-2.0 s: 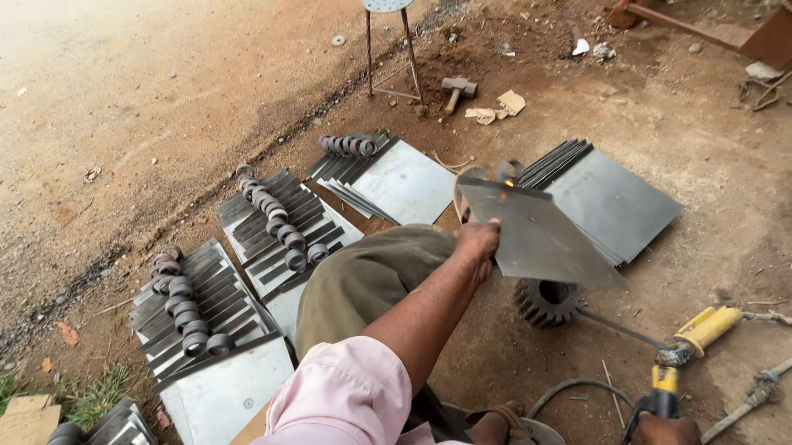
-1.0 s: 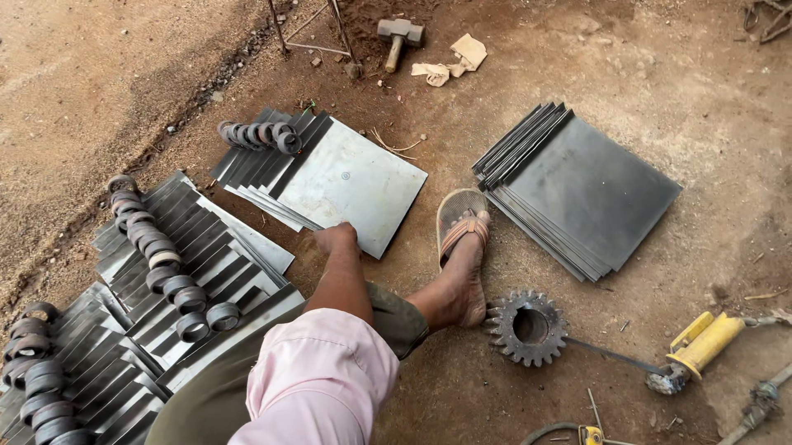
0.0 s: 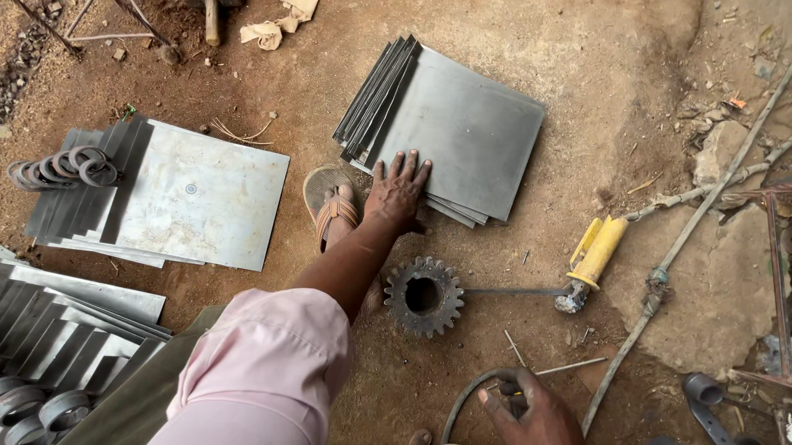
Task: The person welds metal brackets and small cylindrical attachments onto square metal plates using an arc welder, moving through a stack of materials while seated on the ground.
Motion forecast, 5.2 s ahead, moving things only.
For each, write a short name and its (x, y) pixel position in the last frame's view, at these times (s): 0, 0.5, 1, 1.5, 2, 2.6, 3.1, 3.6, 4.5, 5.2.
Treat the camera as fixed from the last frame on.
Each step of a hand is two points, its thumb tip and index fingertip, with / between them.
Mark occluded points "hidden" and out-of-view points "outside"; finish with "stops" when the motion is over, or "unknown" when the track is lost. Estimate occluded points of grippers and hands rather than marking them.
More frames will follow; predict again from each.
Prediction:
square steel plate with folded edge: (458, 130) (476, 128) (477, 264) (452, 279) stops
perforated metal bracket with ring end: hidden outside outside outside outside outside outside (752, 444) outside outside
perforated metal bracket with ring end: (708, 409) (708, 409) (708, 409) (708, 409) (721, 407) (665, 404) stops
yellow and black welding electrode holder: (512, 398) (539, 396) (570, 435) stops
left hand: (428, 241)/(425, 163) (447, 133)/(445, 129) (416, 252)/(410, 267) (389, 271)/(382, 279) (392, 283)/(357, 270) (341, 422)/(335, 390) outside/(345, 435) outside/(352, 424) outside outside
right hand: (482, 392)/(501, 382) (517, 392)/(532, 379) outside outside (711, 433)/(771, 430) outside (644, 423)/(645, 423) outside/(709, 440) outside outside

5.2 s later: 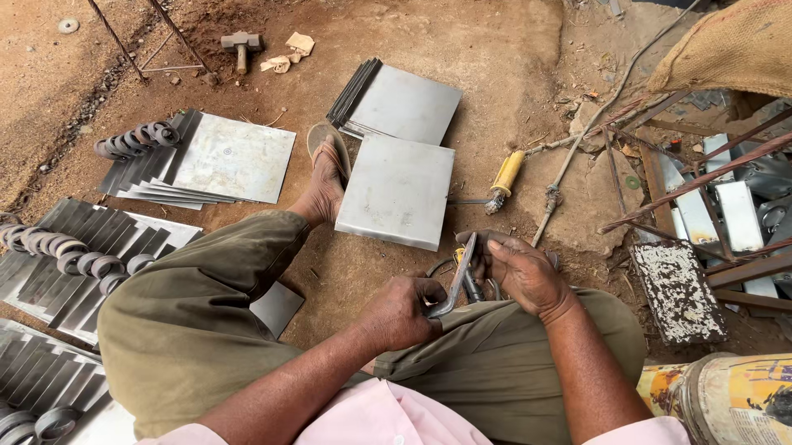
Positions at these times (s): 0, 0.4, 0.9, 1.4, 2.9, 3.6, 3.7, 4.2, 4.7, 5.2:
perforated metal bracket with ring end: (458, 279) (425, 251) (417, 247) (420, 249) (420, 260) (386, 235) (388, 233) (389, 223) stops
left hand: (438, 328)/(441, 303) (424, 280)/(425, 279) (413, 271)/(416, 274) (406, 273)/(414, 271) (403, 286)/(407, 281) (381, 259)/(385, 260) (382, 259)/(386, 259) (383, 249)/(383, 251) stops
right hand: (493, 240)/(463, 238) (487, 233)/(480, 225) (466, 245)/(470, 245) (429, 237)/(448, 226) (448, 246)/(452, 241) (462, 249)/(471, 247) (463, 250)/(472, 248) (464, 259)/(478, 257) stops

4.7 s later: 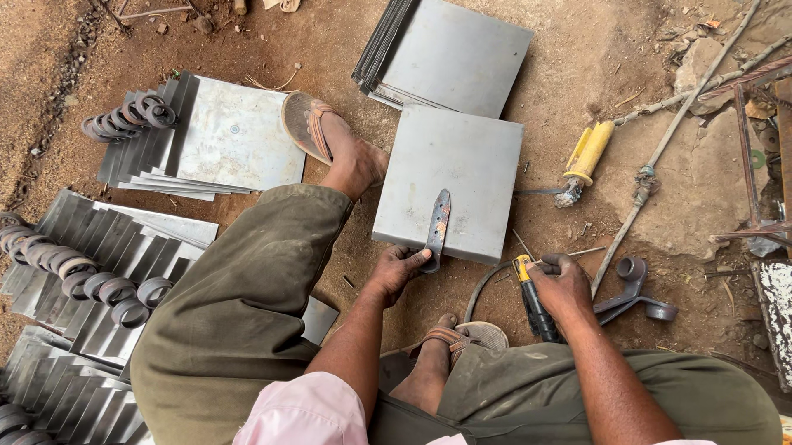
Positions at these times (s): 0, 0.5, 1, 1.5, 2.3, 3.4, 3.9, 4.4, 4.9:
yellow and black welding electrode holder: (533, 297) (533, 297) (533, 297) (534, 296) (579, 256) (549, 215) stops
right hand: (530, 267)/(547, 259) (529, 270)/(548, 261) (529, 272)/(546, 263) (528, 284)/(548, 276) (571, 290)/(584, 270) (510, 244)/(543, 214) stops

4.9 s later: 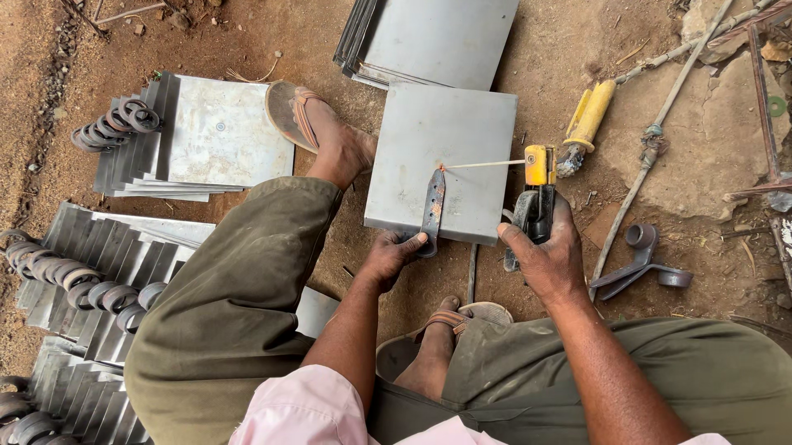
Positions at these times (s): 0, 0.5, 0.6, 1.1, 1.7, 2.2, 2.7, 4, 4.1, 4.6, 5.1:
yellow and black welding electrode holder: (538, 193) (537, 194) (538, 193) (539, 192) (535, 195) (535, 194) (585, 183) (549, 277) stops
left hand: (423, 236)/(425, 239) (423, 236)/(424, 236) (423, 236)/(425, 237) (424, 237)/(423, 242) (425, 238)/(423, 232) (423, 238)/(423, 235) (423, 236)/(425, 239) (412, 237)/(411, 230) stops
right hand: (503, 229)/(531, 197) (503, 229)/(531, 198) (505, 229)/(529, 199) (505, 226)/(532, 195) (502, 228)/(529, 196) (503, 227)/(527, 198) (550, 204)/(568, 195) (429, 254)/(515, 215) (431, 255)/(516, 215) (434, 253)/(515, 215) (437, 251)/(519, 220)

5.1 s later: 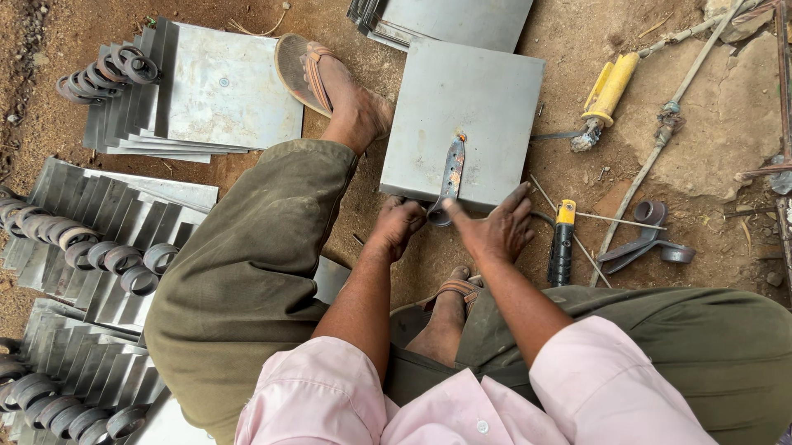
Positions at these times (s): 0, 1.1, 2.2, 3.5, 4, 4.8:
square steel plate with folded edge: (463, 125) (487, 109) (441, 172) (432, 178) stops
perforated metal bracket with ring end: (450, 179) (480, 157) (459, 85) stops
yellow and black welding electrode holder: (563, 244) (563, 244) (563, 244) (559, 157) (520, 136) (518, 135)
left hand: (420, 207)/(417, 197) (400, 166)/(393, 129) (400, 153)/(378, 111) (397, 171)/(386, 130) stops
right hand: (445, 219)/(527, 190) (574, 167)/(577, 144) (525, 145)/(547, 145) (525, 197)/(566, 144) (498, 181)/(539, 119) (493, 178)/(536, 120)

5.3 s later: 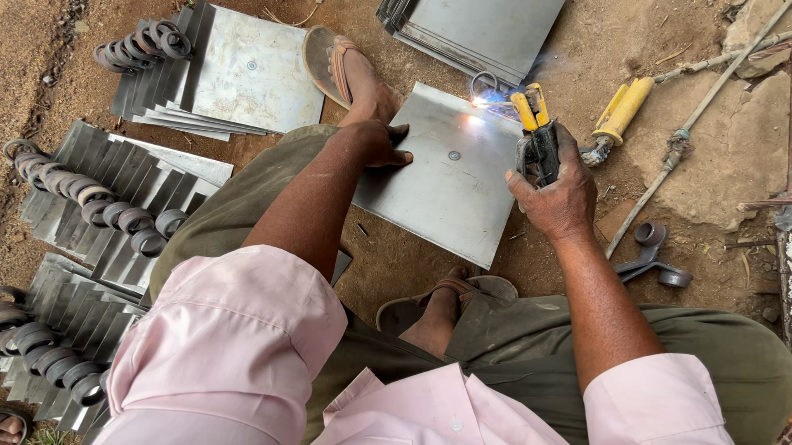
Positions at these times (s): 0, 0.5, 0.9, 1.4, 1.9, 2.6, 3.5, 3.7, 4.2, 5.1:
square steel plate with folded edge: (444, 172) (443, 170) (443, 170) (445, 173) (453, 180) (248, 9) (252, 54) (292, 57) (277, 40) (277, 40)
perforated metal bracket with ring end: (484, 87) (483, 85) (483, 85) (483, 86) (492, 99) outside (163, 16) (215, 21) (220, 17) (229, 8)
yellow and black welding electrode holder: (540, 135) (539, 133) (538, 133) (535, 136) (618, 181) (545, 236) (548, 237) (569, 252) (561, 211) (561, 211)
left hand: (412, 162)/(406, 125) (412, 161)/(407, 123) (411, 161)/(404, 124) (413, 164)/(407, 126) (412, 171)/(399, 123) (213, 61)/(251, 80) (203, 86)/(203, 101) (222, 89)/(212, 105) (300, 53)/(286, 44) (496, 84)/(488, 22)
right hand: (510, 177)/(556, 125) (510, 175)/(555, 123) (509, 175)/(555, 123) (508, 176)/(554, 123) (572, 204)/(625, 204) (548, 250)/(557, 250) (535, 258)/(558, 268) (555, 273)/(579, 288) (569, 191)/(585, 190) (620, 225)/(627, 220)

